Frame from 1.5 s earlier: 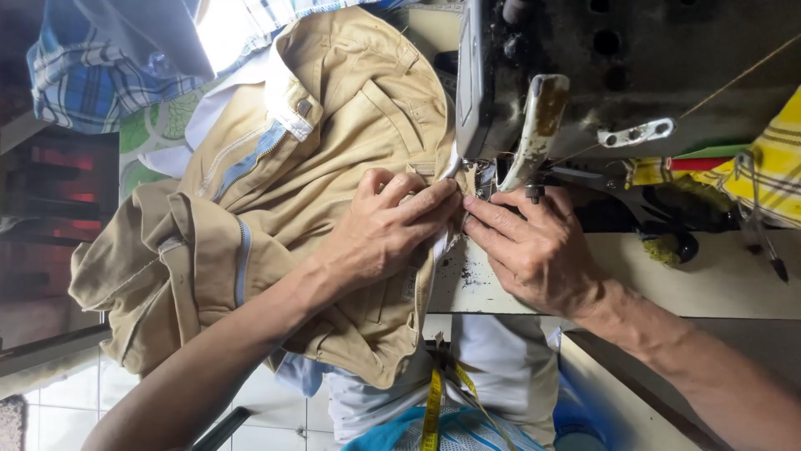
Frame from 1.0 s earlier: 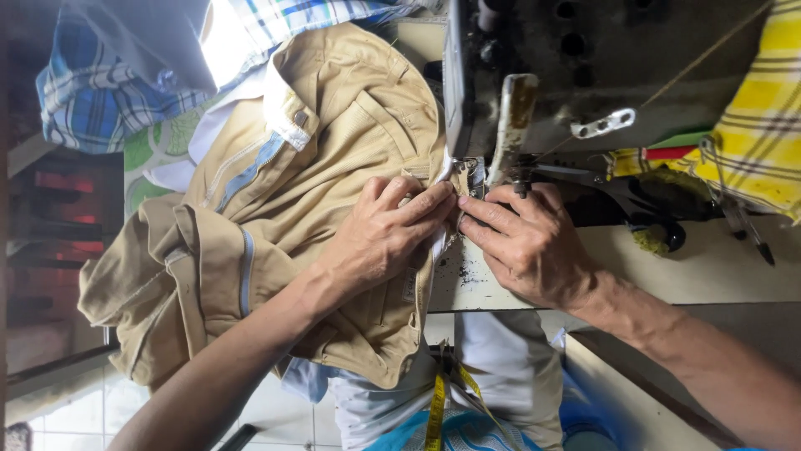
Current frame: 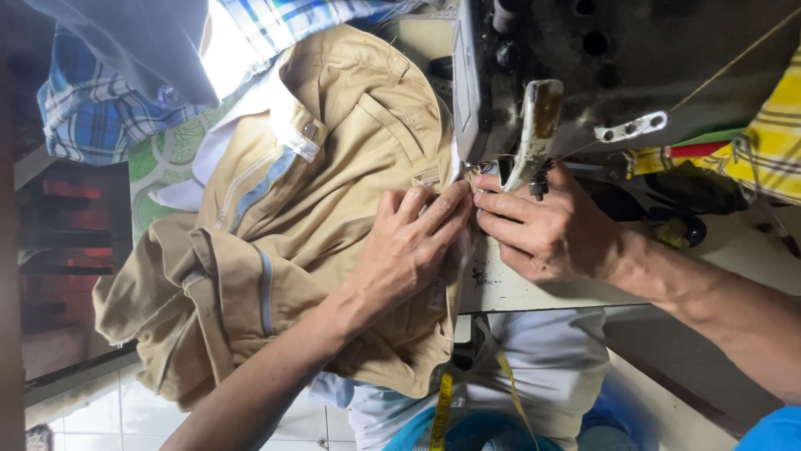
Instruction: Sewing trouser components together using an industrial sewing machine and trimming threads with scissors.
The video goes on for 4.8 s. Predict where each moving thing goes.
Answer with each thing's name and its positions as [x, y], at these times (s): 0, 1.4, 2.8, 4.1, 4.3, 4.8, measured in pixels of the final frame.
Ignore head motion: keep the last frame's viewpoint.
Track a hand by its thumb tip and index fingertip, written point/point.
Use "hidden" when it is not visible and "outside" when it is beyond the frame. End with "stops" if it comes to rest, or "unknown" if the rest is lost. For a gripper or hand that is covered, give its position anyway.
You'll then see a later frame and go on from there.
left hand: [452, 227]/[469, 203] [451, 212]/[468, 189] [444, 212]/[460, 192] [444, 196]/[462, 175] [445, 194]/[461, 175] [440, 204]/[461, 193]
right hand: [505, 232]/[485, 226] [505, 220]/[480, 206] [506, 223]/[481, 209] [504, 225]/[480, 196] [503, 223]/[478, 193] [499, 214]/[479, 190]

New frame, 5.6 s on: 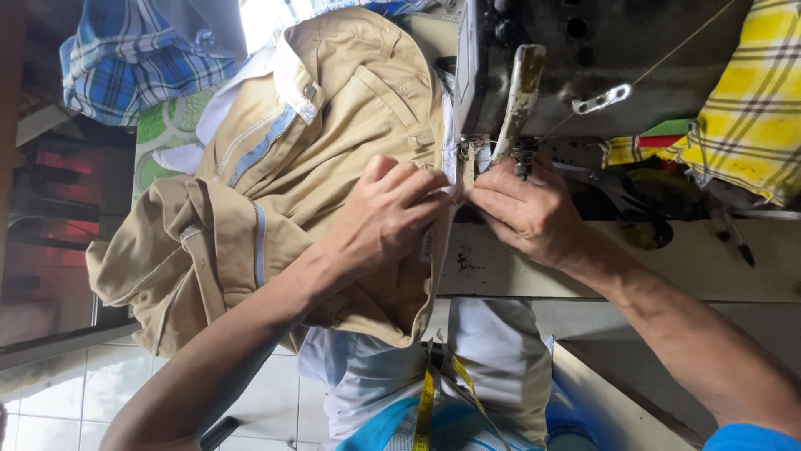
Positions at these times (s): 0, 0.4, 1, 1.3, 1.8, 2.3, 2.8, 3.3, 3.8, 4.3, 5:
khaki trousers: [298, 194] [298, 189] [304, 189] [299, 181] [303, 182] [309, 193] [307, 189] stops
left hand: [445, 208]/[446, 204] [445, 214]/[447, 215] [448, 208]/[463, 207] [431, 184]/[441, 169] [432, 176]/[445, 173] [437, 216]/[453, 209] [434, 217]/[458, 205] [431, 210]/[463, 186] [441, 189]/[453, 185] [436, 194]/[455, 184] [431, 195]/[455, 183]
right hand: [475, 207]/[472, 205] [489, 213]/[481, 212] [491, 209]/[472, 207] [486, 179]/[498, 172] [481, 179]/[482, 167] [486, 220]/[476, 218] [487, 211]/[474, 211] [490, 198]/[475, 194] [497, 195]/[474, 187] [497, 193]/[478, 187] [497, 187]/[472, 185]

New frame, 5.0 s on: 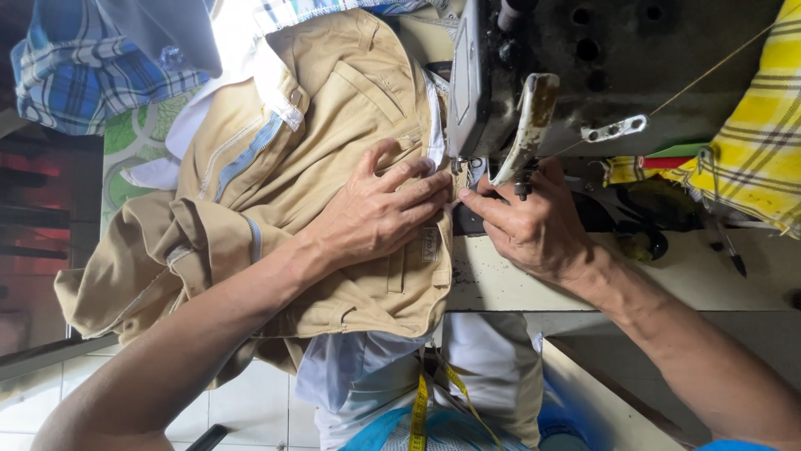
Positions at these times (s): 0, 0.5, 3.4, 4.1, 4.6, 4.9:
khaki trousers: [290, 200] [292, 202] [253, 276] [263, 276] [261, 276] [252, 277]
scissors with yellow-wrapped black handles: [613, 207] [613, 207] [613, 207] [564, 294] [439, 339] [431, 306]
left hand: [422, 208]/[447, 196] [423, 209]/[446, 187] [354, 295]/[363, 268] [335, 174]/[315, 186] [333, 175]/[314, 185] [325, 174]/[312, 185]
right hand: [490, 200]/[464, 198] [489, 187]/[465, 182] [685, 241]/[680, 237] [592, 346]/[573, 297] [453, 370]/[436, 332] [448, 332]/[429, 297]

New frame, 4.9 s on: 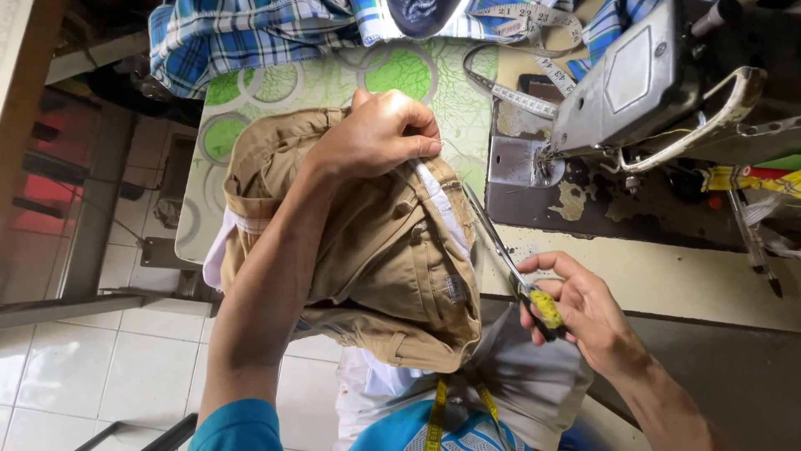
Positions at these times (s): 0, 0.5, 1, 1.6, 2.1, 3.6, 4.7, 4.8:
khaki trousers: [357, 236] [354, 237] [355, 239] [352, 239] [349, 244] [457, 315] [461, 304] [462, 305]
scissors with yellow-wrapped black handles: [522, 283] [525, 265] [495, 216] [580, 277] [666, 238] stops
left hand: [443, 150]/[427, 158] [439, 145]/[427, 153] [447, 133]/[433, 138] [371, 101]/[412, 44] [390, 130]/[408, 140] [469, 259]/[465, 267] [467, 226]/[460, 233] [471, 235]/[465, 240]
right hand: [548, 304]/[519, 274] [551, 292]/[527, 251] [517, 249]/[505, 215] [611, 320]/[597, 273] [547, 278]/[573, 254] [584, 291]/[572, 289] [572, 231]/[585, 268] [520, 260]/[512, 257]

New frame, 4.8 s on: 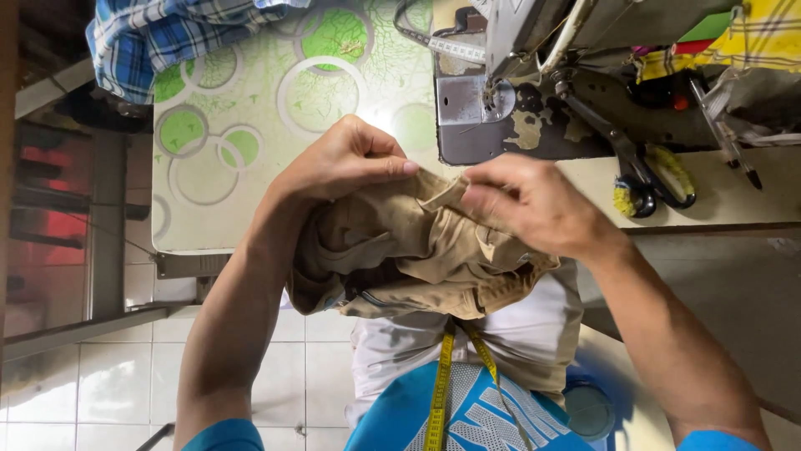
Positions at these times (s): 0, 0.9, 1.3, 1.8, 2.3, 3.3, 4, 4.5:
khaki trousers: [419, 247] [401, 268] [409, 270] [409, 266] [414, 264] [418, 265] stops
left hand: [413, 175]/[412, 182] [408, 228]/[406, 225] [457, 262]/[453, 220] [444, 243]/[432, 252] [448, 239]/[466, 234] [451, 255]/[448, 257] [460, 242]/[456, 255] [463, 244]/[457, 258]
right hand: [465, 191]/[463, 192] [442, 242]/[433, 246] [464, 240]/[459, 233] [474, 245]/[477, 252] [478, 249]/[476, 258] [475, 262]/[471, 249] [476, 272]/[472, 263] [481, 268]/[473, 259]

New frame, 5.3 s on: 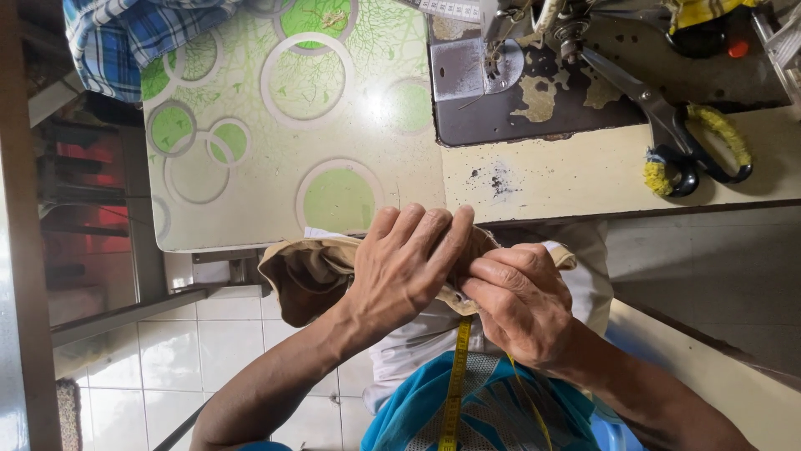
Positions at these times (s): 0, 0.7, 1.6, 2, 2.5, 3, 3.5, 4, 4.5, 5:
khaki trousers: [413, 269] [408, 268] [410, 287] [412, 287] [413, 282] [420, 274] [426, 274] [429, 274] [421, 281] [425, 271]
left hand: [463, 250]/[467, 217] [435, 229]/[448, 221] [437, 269]/[446, 265] [436, 267]/[443, 269] [454, 232]/[462, 217] [452, 217]/[459, 209] [461, 240]/[485, 215] [448, 234]/[477, 202] [450, 277]/[461, 217] [455, 252]/[457, 220]
right hand: [472, 289]/[461, 289] [463, 283]/[457, 282] [468, 257]/[464, 255] [469, 241]/[464, 246] [485, 235]/[485, 213] [523, 217]/[521, 237] [492, 217]/[473, 217] [515, 192]/[505, 208] [482, 258]/[479, 237] [562, 249]/[605, 249]

